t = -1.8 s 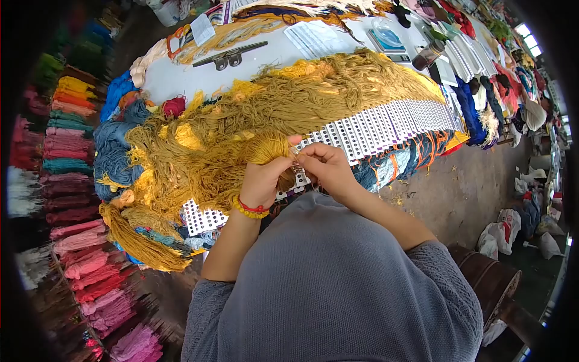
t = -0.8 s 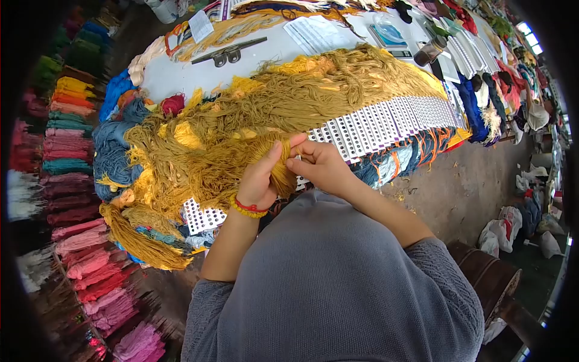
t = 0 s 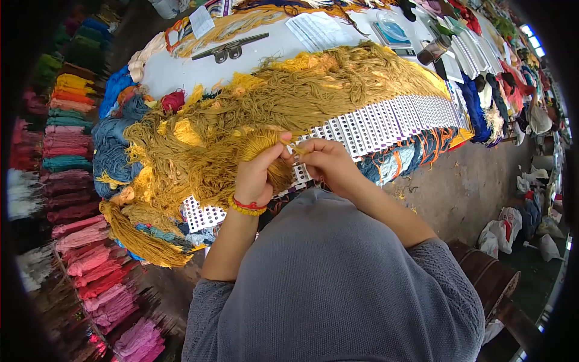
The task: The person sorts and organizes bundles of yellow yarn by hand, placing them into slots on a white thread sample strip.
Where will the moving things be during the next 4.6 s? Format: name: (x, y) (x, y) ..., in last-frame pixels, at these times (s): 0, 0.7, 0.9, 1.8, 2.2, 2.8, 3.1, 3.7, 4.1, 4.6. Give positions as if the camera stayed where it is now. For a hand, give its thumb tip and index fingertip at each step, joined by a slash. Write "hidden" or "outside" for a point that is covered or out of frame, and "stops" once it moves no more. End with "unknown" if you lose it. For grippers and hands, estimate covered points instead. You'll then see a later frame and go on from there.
mustard yellow yarn hank: (259, 146) (258, 150) (257, 150) (257, 151) (215, 155) (238, 130) (269, 131) (275, 133) (274, 131) (285, 125)
thin bunch of mustard yarn strands: hidden hidden hidden (305, 148) (338, 109) (380, 95) (361, 110) stops
left hand: (276, 145)/(288, 138) (269, 138)/(305, 139) (270, 139)/(304, 139) (275, 150)/(286, 151) (177, 150)/(177, 152) (274, 122)/(280, 124) (317, 130)/(318, 131) (319, 130)/(319, 131) (312, 134)/(306, 139) (315, 124)/(320, 127)
right hand: (306, 153)/(300, 154) (294, 165)/(294, 164) (296, 159)/(293, 159) (315, 148)/(319, 149) (382, 93)/(383, 96) (362, 108)/(359, 108) (324, 129)/(325, 128) (322, 132)/(327, 127) (327, 131)/(329, 126) (328, 130)/(329, 125)

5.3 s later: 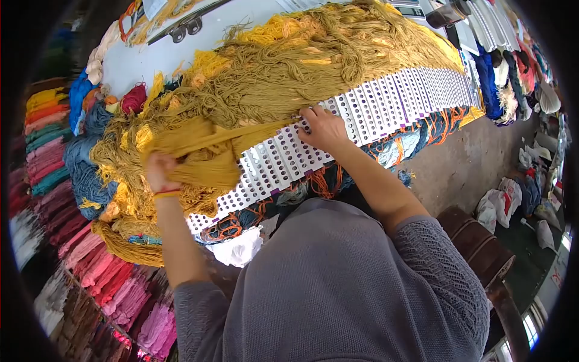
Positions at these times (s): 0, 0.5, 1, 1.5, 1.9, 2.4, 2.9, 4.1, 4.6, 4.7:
mustard yellow yarn hank: (190, 156) (240, 154) (222, 190) (231, 197) (240, 206) (236, 208) (227, 210) (221, 200) stops
left hand: (160, 152)/(163, 155) (284, 137)/(299, 134) (232, 170)/(281, 156) (272, 209)/(257, 157) (284, 219)/(267, 167) (269, 217)/(270, 179) (234, 198)/(277, 187) (258, 209)/(242, 159) (258, 207)/(263, 179) (249, 202)/(265, 188)
right hand: (304, 129)/(306, 114) (289, 149)/(287, 143) (278, 195)/(272, 190) (288, 208)/(284, 205) (294, 215)/(291, 214) (297, 210)/(293, 209) (273, 223)/(274, 212) (276, 213)/(276, 213) (298, 209)/(289, 221) (322, 202)/(306, 222)

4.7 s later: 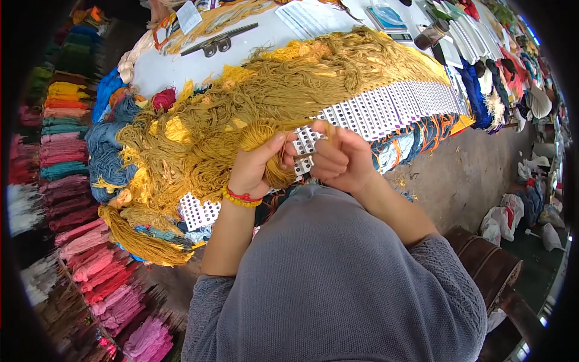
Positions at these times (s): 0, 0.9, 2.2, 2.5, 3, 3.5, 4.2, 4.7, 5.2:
mustard yellow yarn hank: (256, 138) (260, 140) (265, 137) (269, 136) (217, 153) (201, 121) (278, 123) stops
thin bunch of mustard yarn strands: (326, 129) (306, 143) (310, 139) (314, 136) (333, 99) (348, 87) (367, 97) stops
left hand: (279, 136)/(291, 133) (273, 127)/(301, 129) (290, 142)/(296, 124) (290, 139)/(301, 132) (176, 142)/(174, 147) (219, 104)/(226, 105) (320, 118)/(321, 119) (318, 117)/(317, 121) (314, 119)/(309, 122)
right hand: (335, 128)/(324, 139) (294, 152)/(291, 146) (308, 147)/(307, 151) (316, 144)/(317, 145) (394, 78)/(396, 84) (410, 76)/(406, 78) (330, 119)/(331, 115) (327, 113)/(330, 110) (329, 118)/(333, 113)

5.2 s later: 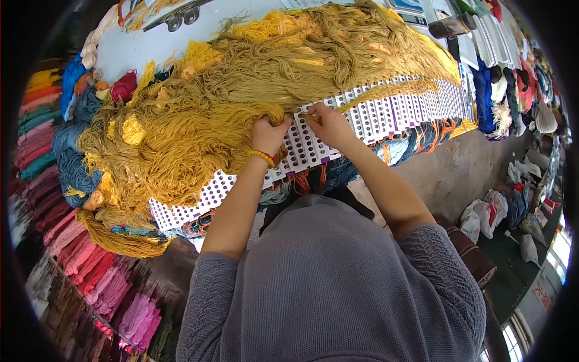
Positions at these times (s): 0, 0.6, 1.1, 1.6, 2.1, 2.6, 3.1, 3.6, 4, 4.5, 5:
mustard yellow yarn hank: (244, 119) (248, 124) (162, 150) (201, 129) (236, 117) (247, 114) (249, 112) (226, 122) (172, 115) (233, 108) (239, 108)
thin bunch of mustard yarn strands: (362, 99) (361, 98) (232, 125) hidden hidden hidden hidden hidden hidden hidden hidden
left hand: (290, 121)/(283, 121) (282, 122)/(290, 120) (120, 150)/(128, 150) (252, 128)/(255, 135) (285, 120)/(287, 122) (298, 116)/(295, 121) (294, 119)/(295, 128) (232, 126)/(231, 132) (208, 112)/(210, 117) (279, 116)/(282, 112) (285, 119)/(282, 126)
right hand: (309, 121)/(314, 114) (301, 129)/(306, 109) (300, 128)/(303, 112) (302, 119)/(302, 114) (301, 120)/(304, 114) (303, 120)/(306, 112) (305, 117)/(306, 110) (304, 121)/(306, 113) (296, 123)/(299, 121) (291, 120)/(292, 116) (294, 121)/(295, 115)

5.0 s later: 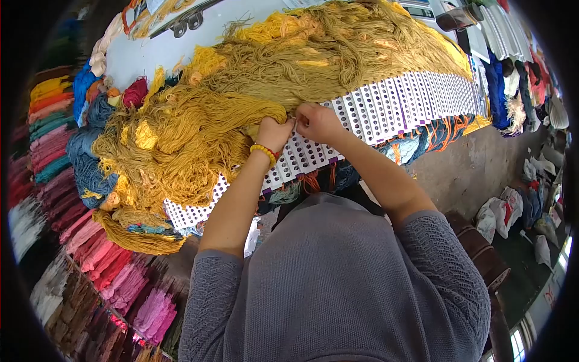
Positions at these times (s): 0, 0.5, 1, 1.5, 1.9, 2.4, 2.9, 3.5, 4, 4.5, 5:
mustard yellow yarn hank: (246, 112) (246, 111) (137, 144) (217, 198) (217, 217) (249, 216) (287, 225) (273, 224) (240, 219) (247, 209) (253, 199)
thin bunch of mustard yarn strands: hidden hidden hidden hidden hidden hidden (346, 201) (321, 197) (286, 197) (333, 177) (311, 177)
left hand: (292, 121)/(289, 128) (282, 125)/(275, 130) (119, 117)/(129, 122) (215, 169)/(268, 162) (209, 197)/(256, 189) (267, 209)/(308, 183) (268, 202)/(324, 186) (256, 200)/(309, 182) (225, 191)/(280, 180) (237, 185)/(278, 176) (256, 186)/(297, 166)
right hand: (300, 123)/(302, 117) (301, 122)/(302, 115) (297, 119)/(298, 113) (264, 185)/(258, 183) (261, 209)/(255, 203) (300, 208)/(296, 204) (347, 216)/(325, 211) (309, 209)/(301, 201) (280, 210)/(281, 205) (344, 179)/(311, 192) (297, 195)/(293, 192)

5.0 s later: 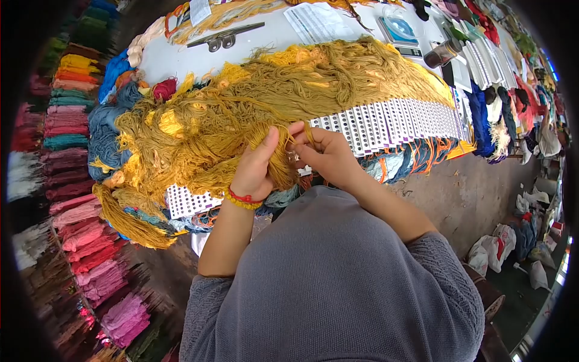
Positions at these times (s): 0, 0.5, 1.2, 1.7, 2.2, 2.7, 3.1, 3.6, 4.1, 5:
mustard yellow yarn hank: (264, 143) (264, 139) (200, 156) (189, 119) (268, 120) (273, 120) (268, 117) (274, 117) (276, 123) (252, 111)
thin bunch of mustard yarn strands: (308, 135) (304, 134) (318, 107) (335, 98) (363, 106) (364, 107) (362, 110) (362, 110) (360, 107) hidden
left hand: (270, 128)/(299, 127) (283, 135)/(298, 129) (160, 147)/(158, 155) (212, 107)/(218, 109) (314, 124)/(314, 126) (314, 122)/(315, 124) (303, 126)/(299, 128) (307, 128)/(305, 129) (300, 123)/(306, 124) (296, 100)/(314, 107)
right hand: (297, 150)/(294, 151) (303, 144)/(302, 147) (381, 84)/(382, 90) (396, 92)/(394, 89) (321, 123)/(322, 121) (321, 123)/(323, 121) (320, 125)/(324, 118) (322, 125)/(325, 120) (315, 131)/(319, 117) (308, 122)/(308, 121)

